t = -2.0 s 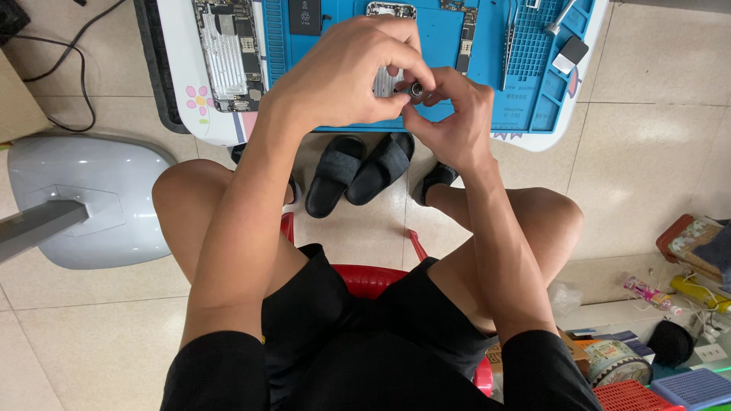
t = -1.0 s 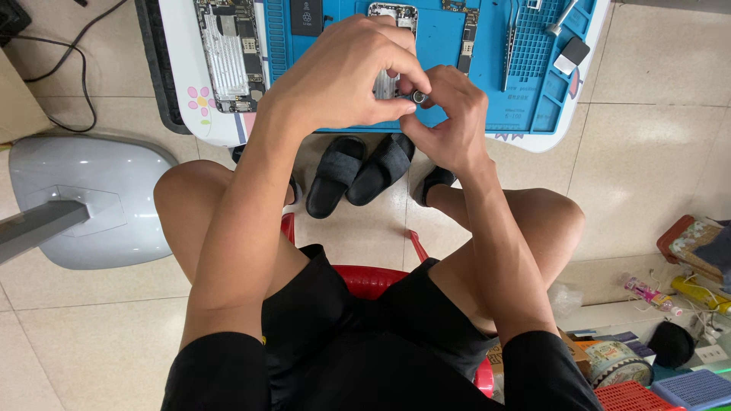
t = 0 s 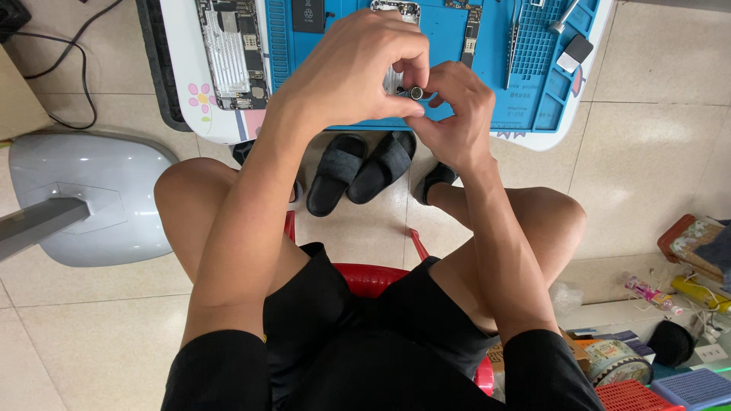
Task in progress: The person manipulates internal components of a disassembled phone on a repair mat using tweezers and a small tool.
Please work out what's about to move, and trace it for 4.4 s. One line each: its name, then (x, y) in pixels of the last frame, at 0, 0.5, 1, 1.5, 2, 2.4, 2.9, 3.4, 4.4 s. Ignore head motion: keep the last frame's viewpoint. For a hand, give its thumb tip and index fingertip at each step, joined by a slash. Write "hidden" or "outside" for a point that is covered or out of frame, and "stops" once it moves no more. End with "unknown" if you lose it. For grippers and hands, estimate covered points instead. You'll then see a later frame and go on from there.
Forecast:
small precision screwdriver: (412, 92) (412, 93) (415, 90) (414, 97) (415, 90) (414, 96) (418, 90) (436, 84) (424, 86)
left hand: (413, 103)/(408, 89) (412, 98)/(413, 97) (420, 102)/(425, 91) (412, 102)/(409, 94) (409, 93)/(422, 93) (415, 106)/(408, 91) (437, 106)/(424, 82) (432, 98)/(435, 78) (432, 98)/(435, 80)
right hand: (410, 98)/(410, 94) (414, 109)/(406, 94) (418, 104)/(416, 94) (406, 99)/(410, 94) (417, 104)/(412, 88) (407, 99)/(408, 95) (415, 95)/(415, 93) (425, 91)/(431, 94) (422, 98)/(418, 91)

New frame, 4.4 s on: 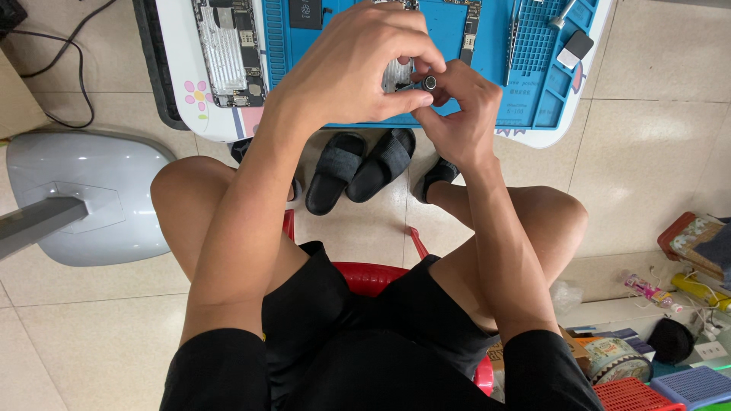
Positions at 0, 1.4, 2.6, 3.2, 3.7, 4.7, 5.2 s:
left hand: (430, 95)/(433, 77) (432, 96)/(431, 78) (424, 94)/(419, 90) (413, 91)/(422, 87) (416, 108)/(411, 83) (408, 88)/(407, 86) (421, 112)/(416, 79)
right hand: (420, 95)/(417, 88) (422, 100)/(416, 91) (416, 98)/(409, 88) (418, 105)/(412, 95) (404, 95)/(407, 88) (409, 100)/(409, 92) (409, 99)/(408, 97)

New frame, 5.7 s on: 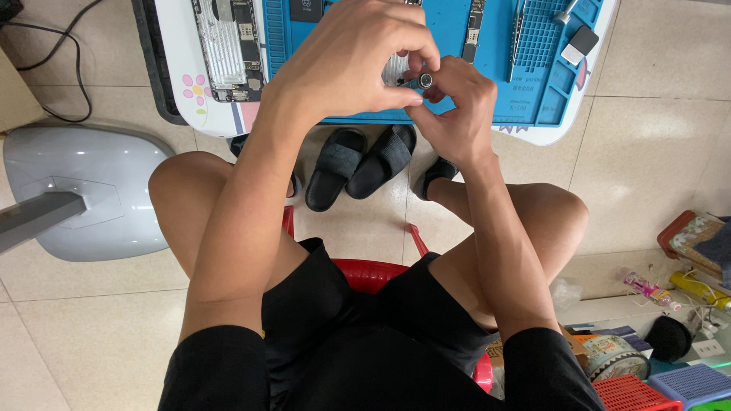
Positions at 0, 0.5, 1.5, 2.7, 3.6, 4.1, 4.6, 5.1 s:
small precision screwdriver: (418, 81) (418, 81) (422, 79) (490, 70) (467, 39) (459, 47) (461, 54) (462, 61)
curved metal tweezers: (516, 37) (516, 37) (516, 37) (516, 37) (516, 37) (541, 65) (542, 69) (541, 94)
left hand: (417, 96)/(424, 75) (416, 87)/(420, 80) (426, 89)/(422, 78) (489, 79)/(483, 68) (470, 55)/(468, 44) (462, 61)/(460, 49) (464, 66)/(463, 56) (462, 73)/(464, 58)
right hand: (414, 94)/(419, 95) (417, 96)/(415, 89) (419, 93)/(428, 98) (477, 94)/(493, 66) (533, 74)/(531, 75) (544, 56)/(539, 56) (545, 59)/(529, 59) (540, 86)/(528, 74)

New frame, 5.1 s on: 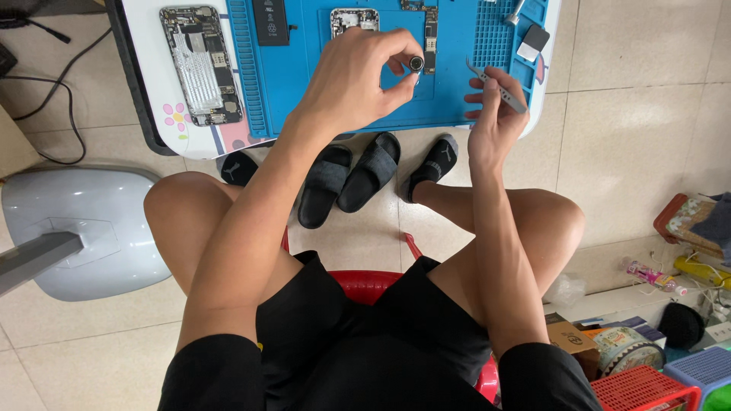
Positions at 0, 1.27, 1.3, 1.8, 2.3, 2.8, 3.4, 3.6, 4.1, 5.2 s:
small precision screwdriver: (416, 64) (410, 65) (410, 66) (411, 68) (407, 67) (405, 66) (407, 65) (405, 64) (402, 61) (400, 59)
curved metal tweezers: (499, 89) (451, 119) (451, 119) (447, 122) (439, 119) (437, 119) (430, 121) stops
left hand: (418, 75)/(418, 61) (412, 77)/(413, 64) (412, 76)/(414, 64) (412, 77)/(413, 65) (408, 74)/(409, 63) (404, 74)/(406, 64) (407, 72)/(408, 61) (404, 71)/(407, 60) (402, 68)/(403, 59) (400, 66)/(400, 59)
right hand: (495, 81)/(484, 72) (440, 109)/(439, 105) (440, 109)/(439, 105) (434, 112)/(431, 106) (426, 111)/(423, 105) (426, 111)/(424, 110) (419, 113)/(417, 108) stops

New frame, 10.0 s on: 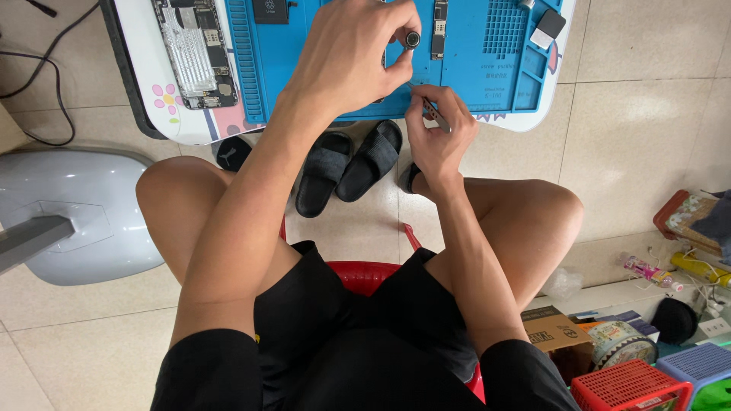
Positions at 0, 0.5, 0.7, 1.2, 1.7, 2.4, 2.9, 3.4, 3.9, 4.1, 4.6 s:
small precision screwdriver: (411, 40) (412, 40) (412, 40) (413, 41) (415, 41) (414, 40) (414, 41) (413, 40) (405, 31) (400, 34) (421, 61)
curved metal tweezers: (432, 111) (430, 111) (431, 112) (460, 106) (453, 107) (455, 105) (462, 107) (491, 89) (499, 63) (492, 52) (488, 50)
left hand: (405, 46)/(402, 42) (405, 48)/(402, 42) (405, 48)/(402, 42) (405, 47)/(406, 42) (404, 48)/(406, 41) (406, 48)/(405, 42) (404, 48)/(404, 43) (403, 47)/(404, 41) (398, 38)/(395, 34) (395, 42)/(391, 37) (419, 69)/(420, 63)
right hand: (423, 99)/(413, 99) (420, 101)/(411, 101) (420, 101)/(412, 101) (450, 97)/(449, 91) (444, 98)/(437, 94) (446, 98)/(439, 94) (455, 99)/(446, 95) (482, 80)/(486, 81) (497, 66)/(503, 51) (492, 69)/(495, 57) (428, 83)/(421, 57)

